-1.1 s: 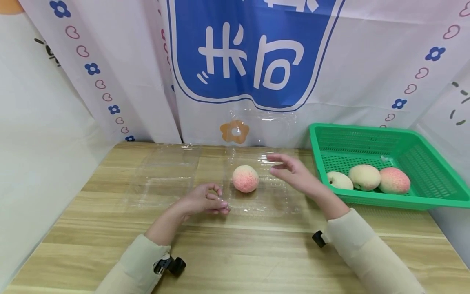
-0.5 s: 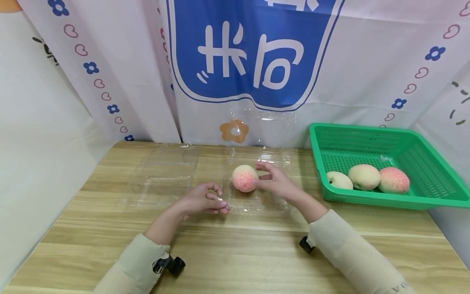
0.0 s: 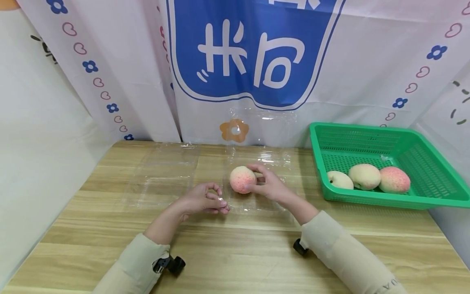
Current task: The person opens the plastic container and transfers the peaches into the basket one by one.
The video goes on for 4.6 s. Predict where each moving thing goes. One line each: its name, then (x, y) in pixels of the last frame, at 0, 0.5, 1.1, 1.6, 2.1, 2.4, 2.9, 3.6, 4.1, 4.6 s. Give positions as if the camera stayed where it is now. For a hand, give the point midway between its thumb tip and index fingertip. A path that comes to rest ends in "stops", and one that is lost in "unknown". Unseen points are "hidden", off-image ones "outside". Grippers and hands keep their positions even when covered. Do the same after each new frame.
pink and yellow peach: (242, 180) (238, 186) (238, 190) (240, 189) (242, 184) (246, 180) (258, 172) (280, 159) (302, 150) (324, 143)
right hand: (240, 176) (233, 182) (230, 186) (230, 186) (234, 180) (238, 178) (250, 170) (272, 157) (295, 146) (317, 140)

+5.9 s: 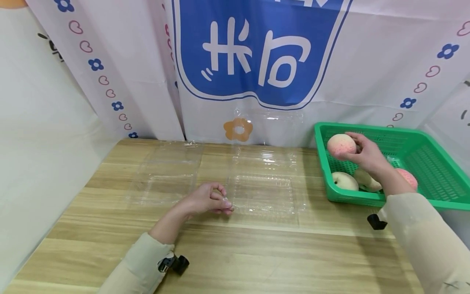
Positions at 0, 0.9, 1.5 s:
pink and yellow peach: (342, 147) (335, 157) (335, 160)
right hand: (334, 143) (326, 154) (327, 156)

